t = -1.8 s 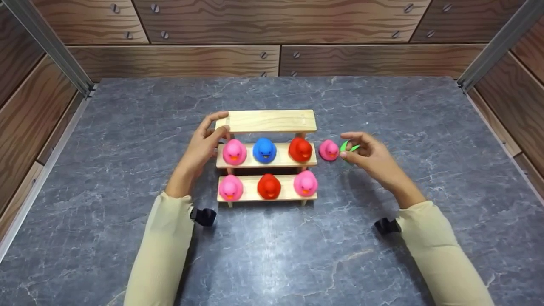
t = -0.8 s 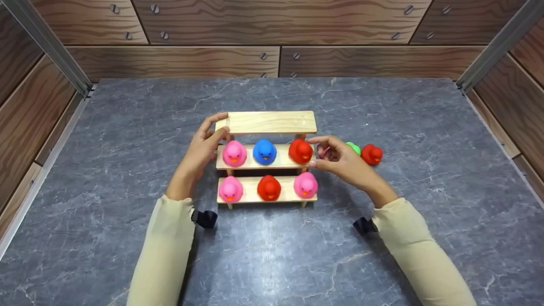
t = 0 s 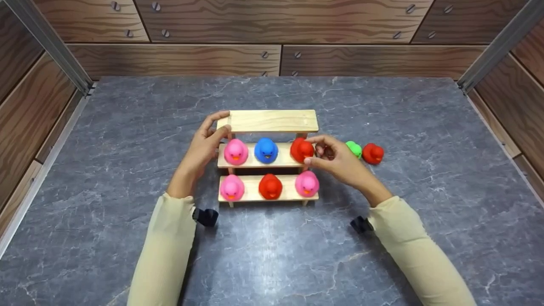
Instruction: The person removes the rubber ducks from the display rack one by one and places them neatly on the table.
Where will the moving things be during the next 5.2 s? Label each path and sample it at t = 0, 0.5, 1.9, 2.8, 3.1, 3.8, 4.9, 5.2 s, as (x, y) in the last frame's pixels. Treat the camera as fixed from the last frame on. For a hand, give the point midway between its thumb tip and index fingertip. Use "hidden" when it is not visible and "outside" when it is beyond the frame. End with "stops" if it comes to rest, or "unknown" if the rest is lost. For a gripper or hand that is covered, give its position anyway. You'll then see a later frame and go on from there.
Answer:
red rubber duck: (302, 150) (309, 150) (335, 163) (333, 172) stops
right hand: (313, 157) (319, 156) (345, 171) (344, 178) (343, 179) (342, 178) (330, 172) (318, 167)

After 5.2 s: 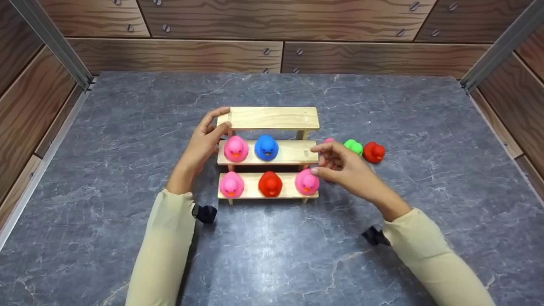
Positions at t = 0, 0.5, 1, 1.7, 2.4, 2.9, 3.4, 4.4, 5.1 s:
blue rubber duck: (266, 148) (266, 148) (266, 148) (266, 148) (267, 148) (282, 148) (302, 149) (343, 152) (356, 163)
right hand: (318, 165) (305, 153) (286, 153) (277, 155) (275, 154) (290, 154) (311, 156) (349, 158) (363, 169)

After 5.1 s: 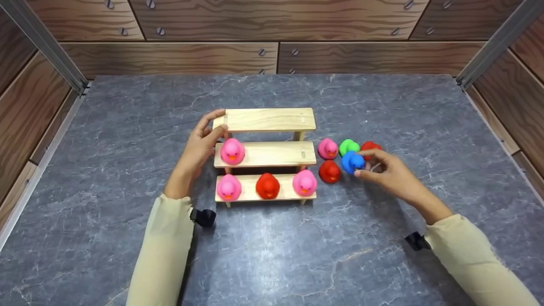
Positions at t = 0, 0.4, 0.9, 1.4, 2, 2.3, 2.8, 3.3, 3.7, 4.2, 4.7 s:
right hand: (360, 169) (362, 173) (362, 178) (361, 177) (363, 175) (366, 170) (352, 167) (332, 164) (311, 164) (283, 165) (268, 163)

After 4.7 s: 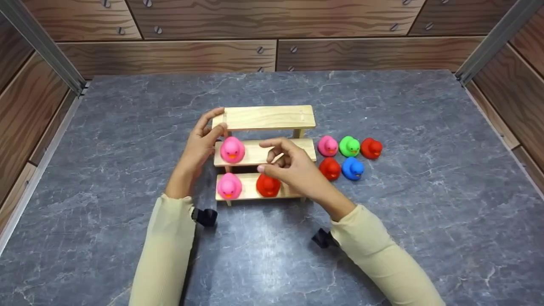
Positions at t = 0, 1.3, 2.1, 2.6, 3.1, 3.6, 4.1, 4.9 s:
pink rubber duck: (232, 150) (232, 150) (232, 150) (242, 147) (255, 145) (275, 146) (307, 147) (352, 148)
right hand: (268, 161) (239, 154) (241, 155) (251, 152) (265, 151) (285, 152) (316, 154) (361, 155)

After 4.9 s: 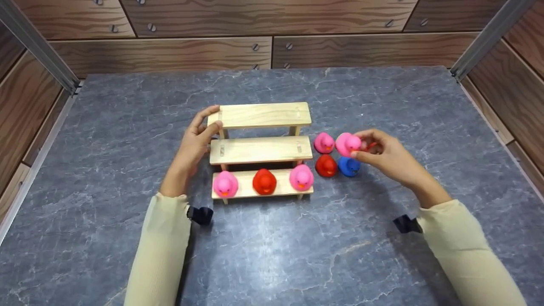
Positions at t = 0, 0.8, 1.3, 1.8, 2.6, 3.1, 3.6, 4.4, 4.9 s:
pink rubber duck: (348, 144) (375, 157) (378, 162) (375, 164) stops
right hand: (357, 151) (383, 163) (386, 168) (385, 169) (382, 171) (387, 165) (381, 165) (343, 174) (322, 182)

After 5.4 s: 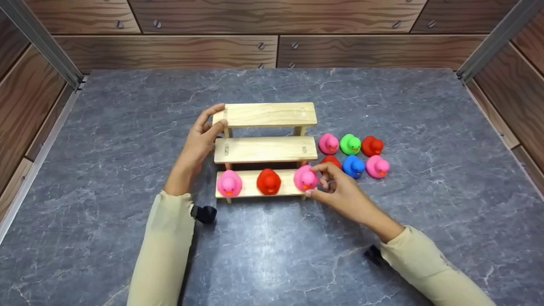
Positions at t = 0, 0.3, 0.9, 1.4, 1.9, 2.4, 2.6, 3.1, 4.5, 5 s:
pink rubber duck: (306, 178) (306, 178) (306, 178) (315, 182) (331, 185) (339, 187) (338, 190) (336, 193) stops
right hand: (315, 186) (314, 187) (313, 186) (323, 191) (339, 194) (346, 197) (346, 199) (346, 201) (343, 192) (327, 193)

